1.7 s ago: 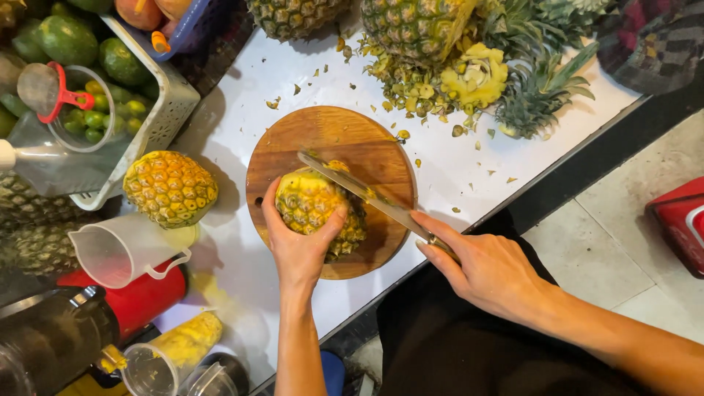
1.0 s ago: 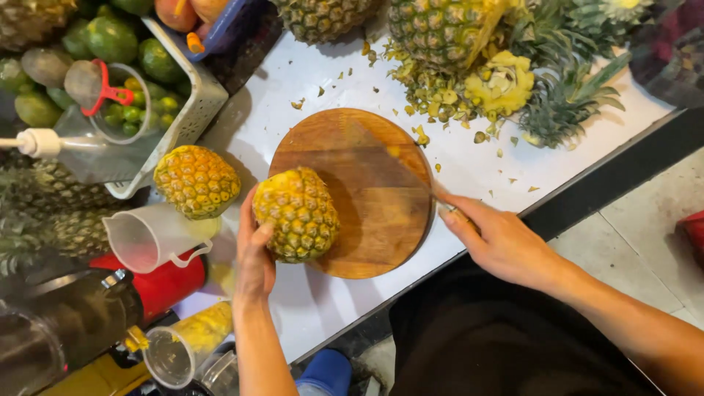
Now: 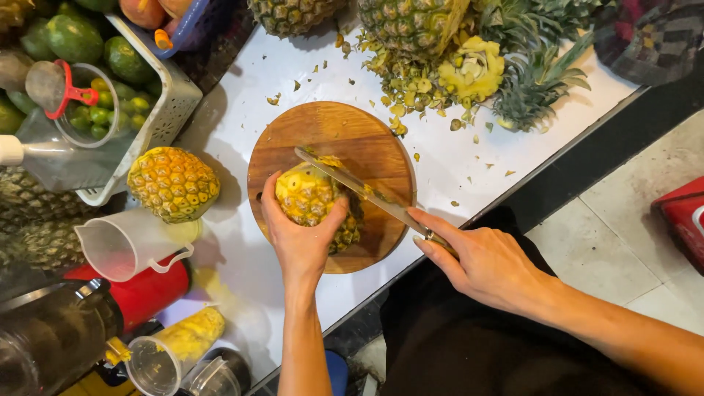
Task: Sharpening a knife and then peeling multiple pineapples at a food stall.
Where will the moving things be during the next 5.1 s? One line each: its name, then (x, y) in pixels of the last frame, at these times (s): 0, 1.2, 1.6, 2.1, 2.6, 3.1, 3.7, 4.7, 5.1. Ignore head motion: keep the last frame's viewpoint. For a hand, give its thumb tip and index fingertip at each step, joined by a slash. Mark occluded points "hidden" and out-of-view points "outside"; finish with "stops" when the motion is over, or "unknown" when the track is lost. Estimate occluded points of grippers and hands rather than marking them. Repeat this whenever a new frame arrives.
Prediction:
long kitchen knife: (376, 197) (399, 139) (362, 177) (360, 172) (380, 186) (409, 164) (420, 166) (393, 138) (398, 121)
trimmed yellow-orange pineapple: (317, 207) (263, 215) (325, 191) (321, 194) (315, 197) (282, 206) (277, 233) (210, 111) (234, 68)
left hand: (340, 203)/(278, 174) (256, 219)/(227, 199) (362, 192)/(286, 158) (358, 190)/(284, 160) (343, 195)/(278, 165) (298, 202)/(240, 174) (285, 239)/(217, 223) (228, 101)/(145, 111) (254, 51)/(162, 58)
right hand: (420, 242)/(413, 206) (430, 195)/(421, 176) (413, 230)/(397, 194) (413, 224)/(395, 189) (423, 229)/(406, 204) (424, 201)/(413, 173) (446, 207)/(437, 175) (437, 187)/(428, 157) (448, 167)/(435, 138)

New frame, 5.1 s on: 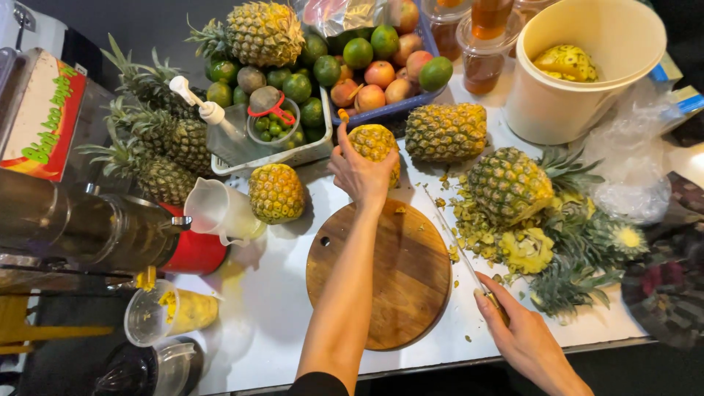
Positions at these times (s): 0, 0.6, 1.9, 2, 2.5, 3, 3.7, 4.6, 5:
long kitchen knife: (462, 251) (495, 283) (429, 282) (419, 288) (437, 288) (444, 314) (432, 285) (428, 278) (435, 276)
crownless green-yellow pineapple: (445, 132) (448, 131) (324, 300) (332, 296) (388, 282) (405, 276) (400, 275) (396, 267) (372, 259)
left hand: (394, 152)/(343, 125) (448, 151)/(487, 101) (355, 321)/(328, 262) (363, 295)/(322, 242) (409, 302)/(373, 234) (415, 301)/(374, 237) (403, 296)/(375, 235) (395, 294)/(376, 234) (353, 265)/(339, 213)
right hand: (484, 307)/(482, 280) (507, 314)/(500, 288) (441, 336)/(444, 313) (430, 347)/(434, 321) (454, 346)/(450, 317) (480, 385)/(475, 348) (464, 336)/(450, 316) (456, 323)/(439, 306) (462, 320)/(451, 307)

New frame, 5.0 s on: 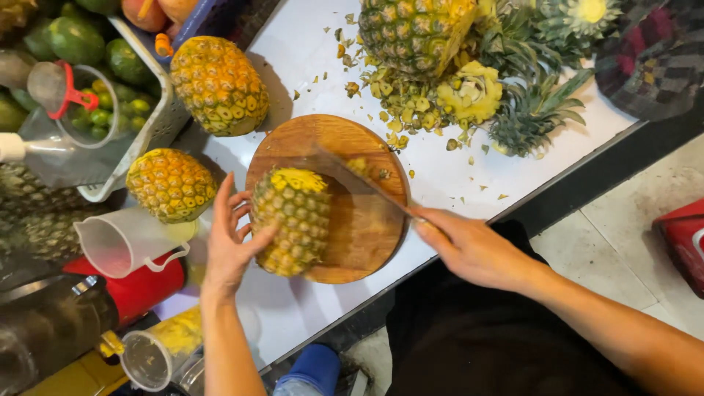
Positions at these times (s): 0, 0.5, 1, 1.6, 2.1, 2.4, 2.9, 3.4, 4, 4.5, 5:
long kitchen knife: (374, 190) (392, 207) (398, 217) (390, 208) (370, 189) (418, 192) (407, 221) (380, 195) (381, 195) (376, 200) (375, 192)
crownless green-yellow pineapple: (290, 220) (344, 218) (338, 225) (333, 222) (325, 223) (284, 223) (343, 220) (340, 222) (312, 220) (336, 212) (339, 213)
left hand: (282, 230)/(240, 177) (375, 230)/(301, 188) (371, 232)/(303, 188) (366, 231)/(301, 183) (347, 229)/(290, 178) (315, 217)/(251, 175) (371, 221)/(306, 179) (372, 221)/(310, 173) (325, 221)/(272, 166) (370, 218)/(297, 170) (369, 220)/(300, 174)
right hand: (418, 226)/(407, 210) (444, 266)/(434, 226) (449, 268)/(437, 232) (438, 259)/(421, 228) (408, 225)/(396, 209) (437, 228)/(424, 200) (457, 281)/(450, 241) (433, 250)/(417, 222) (423, 229)/(408, 215) (428, 258)/(415, 220) (423, 252)/(417, 214)

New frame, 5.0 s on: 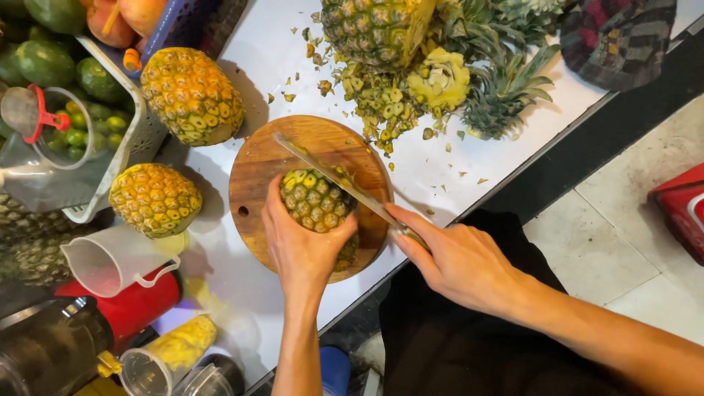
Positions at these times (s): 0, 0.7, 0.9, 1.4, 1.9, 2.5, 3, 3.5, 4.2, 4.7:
long kitchen knife: (352, 189) (342, 188) (357, 198) (393, 183) (367, 214) (346, 203) (356, 205) (346, 205) (349, 198) (346, 206)
crownless green-yellow pineapple: (319, 213) (308, 219) (306, 219) (262, 223) (306, 219) (292, 227) (274, 267) (293, 234) (315, 230) (302, 233)
left hand: (350, 218)/(277, 178) (343, 218)/(275, 171) (339, 220)/(273, 173) (288, 227)/(228, 188) (334, 219)/(268, 185) (318, 217)/(252, 188) (308, 298)/(262, 231) (322, 224)/(252, 203) (350, 225)/(277, 193) (329, 228)/(268, 194)
right hand: (404, 244)/(396, 207) (397, 235)/(380, 212) (406, 242)/(390, 221) (409, 220)/(398, 196) (417, 265)/(408, 227) (380, 234)/(371, 216) (395, 249)/(387, 219) (398, 262)/(382, 223) (407, 247)/(391, 223) (397, 245)/(381, 224)

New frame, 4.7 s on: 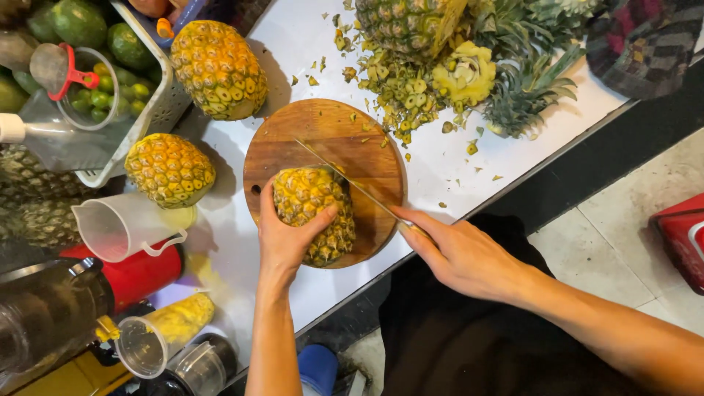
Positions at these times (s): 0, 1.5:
left hand: (342, 211)/(282, 175) (356, 211)/(289, 159)

